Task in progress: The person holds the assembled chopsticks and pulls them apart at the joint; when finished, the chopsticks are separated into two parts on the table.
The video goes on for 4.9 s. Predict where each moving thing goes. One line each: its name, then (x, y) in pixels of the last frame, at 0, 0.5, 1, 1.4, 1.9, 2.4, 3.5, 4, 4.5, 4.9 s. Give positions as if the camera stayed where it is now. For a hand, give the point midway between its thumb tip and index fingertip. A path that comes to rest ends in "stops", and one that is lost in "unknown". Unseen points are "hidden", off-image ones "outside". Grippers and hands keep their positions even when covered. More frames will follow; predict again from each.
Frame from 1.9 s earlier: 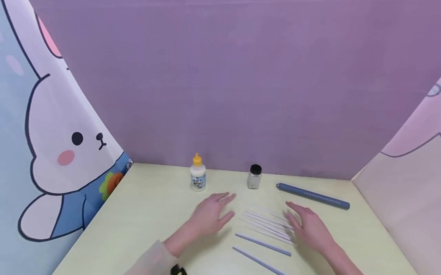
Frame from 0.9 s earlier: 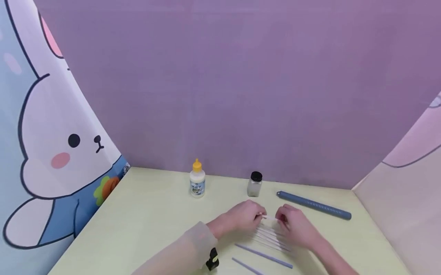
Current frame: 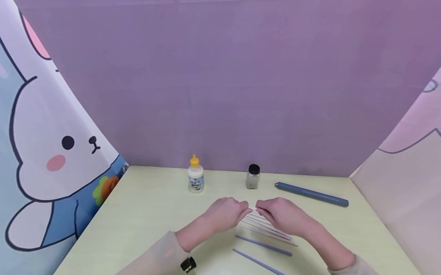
white chopstick tip half: (245, 209) (245, 207) (246, 209) (249, 210) (251, 205) (250, 210) (246, 214) (244, 215) (215, 213) (195, 212)
white chopstick handle half: (260, 209) (259, 208) (260, 210) (263, 210) (263, 205) (263, 210) (258, 214) (256, 216) (309, 208) (313, 212)
right hand: (260, 215) (257, 214) (257, 213) (259, 214) (263, 211) (263, 216) (261, 219) (256, 221) (302, 210) (312, 213)

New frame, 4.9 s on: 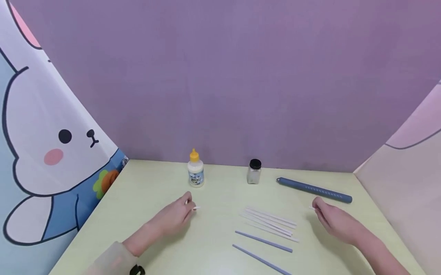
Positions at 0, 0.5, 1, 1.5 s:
white chopstick handle half: (316, 209) (319, 217) (320, 220) (322, 219)
right hand: (314, 210) (316, 217) stops

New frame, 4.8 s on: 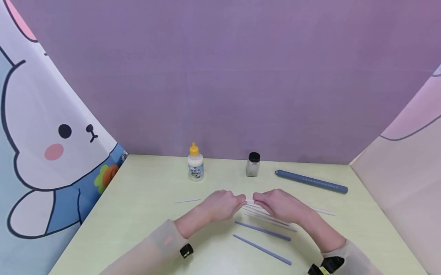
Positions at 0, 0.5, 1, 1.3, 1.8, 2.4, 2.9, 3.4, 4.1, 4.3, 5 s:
white chopstick tip half: (243, 200) (241, 200) (240, 201) (242, 194) (241, 201) (204, 194) (197, 202) (194, 207) (188, 205) stops
white chopstick handle half: (256, 202) (255, 200) (254, 201) (253, 194) (254, 201) (305, 184) (316, 211) (316, 217) hidden hidden (328, 223)
left hand: (239, 206) (237, 204) (235, 205) (238, 198) (237, 204) (199, 200) (196, 204) (191, 207) (220, 199) (240, 199) (257, 205)
right hand: (258, 206) (256, 203) (255, 203) (253, 199) (255, 204) (306, 190) (314, 209) (315, 218) (295, 204) (282, 203) (271, 207)

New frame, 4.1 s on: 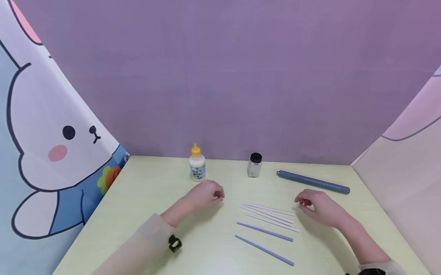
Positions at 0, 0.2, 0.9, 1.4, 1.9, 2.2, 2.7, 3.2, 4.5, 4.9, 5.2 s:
white chopstick tip half: (257, 205) (257, 205) (260, 205) (255, 194) (247, 199) (245, 199) (244, 203) (246, 207) (205, 194) (196, 207) (193, 211)
white chopstick handle half: (283, 212) (283, 212) (276, 208) (269, 197) (259, 200) (256, 200) (256, 204) (258, 207) (306, 189) (316, 203) (319, 217)
left hand: (222, 199) (242, 200) (259, 205) (252, 196) (244, 203) (241, 204) (240, 206) (241, 211) (199, 202) (192, 210) (193, 211)
right hand: (297, 205) (284, 203) (273, 208) (262, 198) (255, 204) (256, 205) (256, 207) (260, 210) (304, 192) (316, 206) (318, 218)

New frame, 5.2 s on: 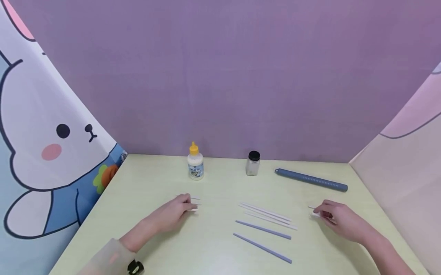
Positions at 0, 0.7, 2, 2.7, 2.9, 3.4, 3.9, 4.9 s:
white chopstick handle half: (318, 215) (321, 221) (330, 227) stops
white chopstick tip half: (255, 208) (255, 208) (256, 208) (250, 201) (246, 201) (202, 196) (193, 200) (193, 220)
white chopstick handle half: (280, 217) (280, 217) (273, 213) (261, 202) (258, 202) (297, 191) (313, 198) (324, 228)
left hand: (191, 211) (192, 212) (252, 207) (246, 206) (243, 206) (200, 201) (188, 205) (188, 221)
right hand: (316, 216) (316, 222) (270, 213) (260, 208) (258, 207) (294, 197) (312, 204) (323, 231)

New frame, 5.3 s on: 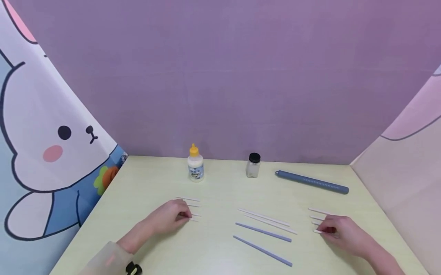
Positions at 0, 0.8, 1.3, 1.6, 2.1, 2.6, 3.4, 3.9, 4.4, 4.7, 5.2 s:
white chopstick tip half: (192, 219) (185, 217) (181, 216) stops
white chopstick handle half: (321, 232) hidden hidden hidden (335, 237) stops
white chopstick tip half: (252, 214) (252, 214) (252, 214) (255, 214) (254, 213) (244, 209) (242, 212) (241, 208) (242, 207) (243, 212) (243, 212)
white chopstick handle half: (278, 222) (278, 222) (278, 222) (274, 220) (268, 214) (256, 210) (252, 213) (252, 209) (254, 209) (255, 212) (255, 213)
left hand: (188, 220) (239, 208) (252, 210) (253, 214) (251, 212) (243, 214) (238, 215) (237, 213) (238, 212) (239, 215) (239, 217)
right hand: (319, 234) (287, 214) (275, 214) (270, 218) (266, 216) (252, 214) (248, 216) (248, 213) (251, 213) (252, 216) (253, 216)

